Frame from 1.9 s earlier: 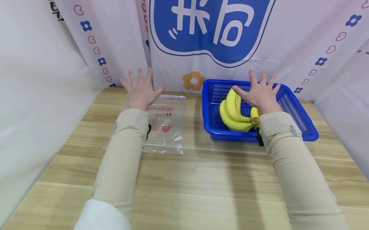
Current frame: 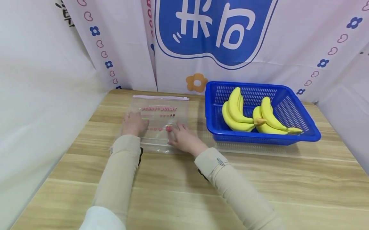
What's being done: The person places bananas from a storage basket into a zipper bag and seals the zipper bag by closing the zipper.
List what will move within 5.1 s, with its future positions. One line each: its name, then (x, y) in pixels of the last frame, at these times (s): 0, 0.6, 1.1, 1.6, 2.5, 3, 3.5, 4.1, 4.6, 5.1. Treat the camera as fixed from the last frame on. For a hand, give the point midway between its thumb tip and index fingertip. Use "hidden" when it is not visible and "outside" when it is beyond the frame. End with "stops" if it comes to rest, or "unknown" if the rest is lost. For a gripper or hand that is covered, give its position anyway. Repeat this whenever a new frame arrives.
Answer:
left hand: (139, 118) (138, 121) (140, 124) (140, 122) (143, 122) (143, 123) (140, 127) stops
right hand: (164, 134) (164, 140) (164, 141) (162, 142) (161, 144) (164, 139) (162, 140) (165, 137) (166, 138) unknown

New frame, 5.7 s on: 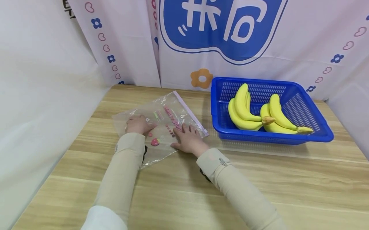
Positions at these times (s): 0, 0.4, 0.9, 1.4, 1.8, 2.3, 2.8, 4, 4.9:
clear zipper bag: (158, 127) (157, 126) (158, 125) (157, 125) (157, 125) (156, 125) (155, 126) (149, 125) (148, 126)
left hand: (143, 121) (145, 120) (146, 119) (151, 120) (151, 120) (151, 119) (148, 119) (144, 120) (181, 127)
right hand: (167, 136) (169, 136) (169, 135) (168, 135) (169, 135) (167, 137) (164, 139) (165, 136) (190, 124)

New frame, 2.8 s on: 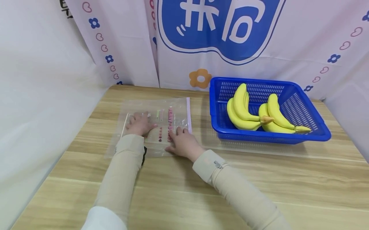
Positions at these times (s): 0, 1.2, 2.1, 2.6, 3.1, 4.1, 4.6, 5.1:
clear zipper bag: (153, 126) (147, 126) (147, 126) (147, 126) (147, 125) (158, 115) (159, 113) (165, 108)
left hand: (147, 119) (143, 120) (179, 127) (178, 131) (175, 127) (172, 114) (169, 110) (156, 100)
right hand: (162, 139) (164, 136) (189, 124) (189, 125) (183, 124) (185, 121) (187, 111) (186, 105)

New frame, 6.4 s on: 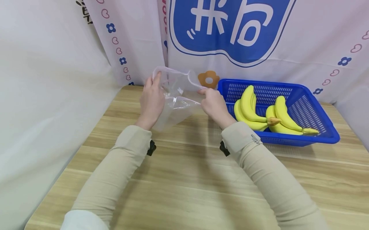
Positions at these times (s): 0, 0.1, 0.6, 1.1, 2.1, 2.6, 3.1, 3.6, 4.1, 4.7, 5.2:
clear zipper bag: (176, 100) (178, 99) (180, 99) (183, 99) (184, 103) (183, 105) (184, 105) (185, 106) (185, 103) (186, 99) (182, 99)
left hand: (155, 79) (157, 78) (162, 83) (162, 80) (167, 86) (166, 92) (166, 93) (163, 91) (166, 95) (170, 83) (165, 79)
right hand: (197, 95) (199, 92) (200, 87) (201, 92) (202, 93) (204, 93) (200, 100) (206, 97) (205, 101) (202, 95) (213, 87)

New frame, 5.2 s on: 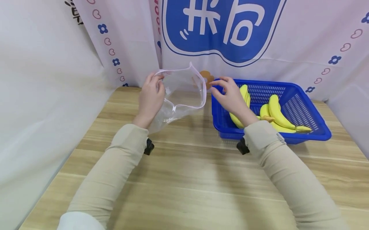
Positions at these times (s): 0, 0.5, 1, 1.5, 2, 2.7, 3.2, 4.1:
yellow banana bunch: (277, 118) (277, 118) (275, 117) (274, 117) (275, 114) (277, 111) (278, 94) (242, 70)
left hand: (158, 80) (154, 81) (153, 83) (152, 83) (152, 84) (153, 85) (153, 85) (157, 86)
right hand: (207, 87) (260, 93) (274, 113) (274, 117) unknown

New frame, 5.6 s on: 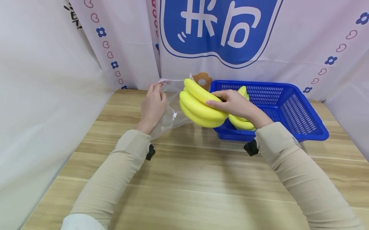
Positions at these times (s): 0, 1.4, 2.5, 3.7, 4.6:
clear zipper bag: (172, 109) (180, 111) (183, 108) (179, 107) (179, 107)
yellow banana bunch: (203, 105) (199, 106) (178, 117) (174, 116) (174, 116)
left hand: (158, 88) (169, 89) (164, 86) (158, 85) (157, 86)
right hand: (202, 105) (195, 96) (189, 93) (229, 115) (232, 112)

